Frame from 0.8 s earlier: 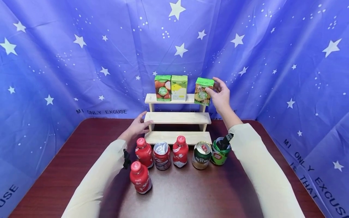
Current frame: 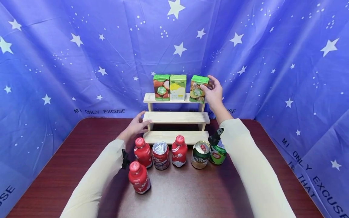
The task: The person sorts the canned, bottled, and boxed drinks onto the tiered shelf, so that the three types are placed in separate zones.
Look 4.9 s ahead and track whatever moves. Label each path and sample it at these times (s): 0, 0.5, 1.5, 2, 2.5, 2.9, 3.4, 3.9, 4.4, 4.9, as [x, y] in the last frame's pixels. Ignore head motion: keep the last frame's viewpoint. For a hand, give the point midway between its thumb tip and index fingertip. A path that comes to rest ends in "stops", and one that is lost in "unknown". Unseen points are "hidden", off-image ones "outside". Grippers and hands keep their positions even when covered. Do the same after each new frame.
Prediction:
right hand: [208, 80] [206, 78] [203, 77] [203, 77] [203, 80] [210, 85] [213, 98] [213, 121] [219, 141] [223, 146]

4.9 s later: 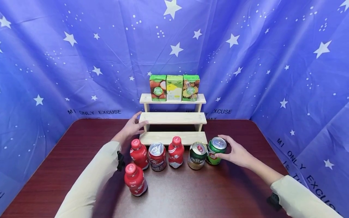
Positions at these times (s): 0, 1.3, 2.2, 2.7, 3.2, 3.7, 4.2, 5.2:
bright green soda can: [216, 151] [218, 149] [221, 140] [216, 133] [206, 124] [195, 119] [186, 118] [166, 111]
right hand: [220, 147] [221, 144] [224, 135] [219, 127] [208, 117] [196, 112] [188, 110] [167, 103]

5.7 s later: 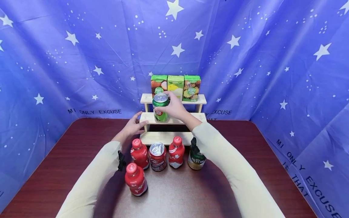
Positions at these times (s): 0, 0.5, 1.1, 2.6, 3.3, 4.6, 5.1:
dark green and gold can: [196, 158] [196, 158] [196, 158] [196, 158] [196, 158] [199, 153] [204, 141]
right hand: [161, 100] [161, 99] [160, 99] [179, 118] [201, 146] [201, 152] [207, 139]

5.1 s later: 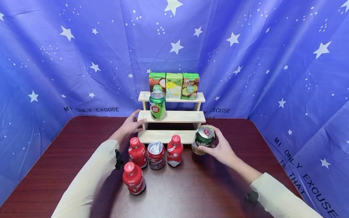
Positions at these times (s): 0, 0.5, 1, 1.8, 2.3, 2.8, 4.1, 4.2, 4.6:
dark green and gold can: [203, 140] [201, 127] [192, 117] [183, 110] [176, 106] stops
right hand: [206, 137] [204, 123] [195, 112] [185, 104] [180, 100] [177, 99] [168, 123] [164, 127] [153, 140]

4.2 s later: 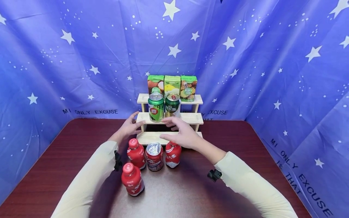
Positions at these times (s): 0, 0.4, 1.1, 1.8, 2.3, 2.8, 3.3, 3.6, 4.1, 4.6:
red cola can: [154, 157] [154, 157] [153, 157] [152, 157] [151, 157] [152, 158] [153, 161] [155, 164] [163, 168] [172, 168]
right hand: [163, 128] [151, 140] [149, 152] [151, 152] [150, 155] [152, 154] [152, 159] [154, 163] [162, 167] [171, 167]

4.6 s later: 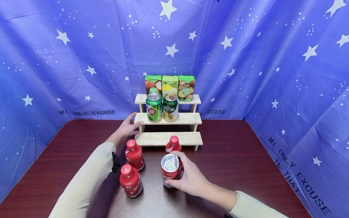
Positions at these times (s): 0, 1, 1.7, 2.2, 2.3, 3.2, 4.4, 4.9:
red cola can: [171, 169] [190, 156] [197, 133] [197, 120] [196, 117] [186, 109] stops
right hand: [170, 168] [190, 155] [200, 129] [199, 115] [198, 112] [188, 104] [192, 103] [191, 121]

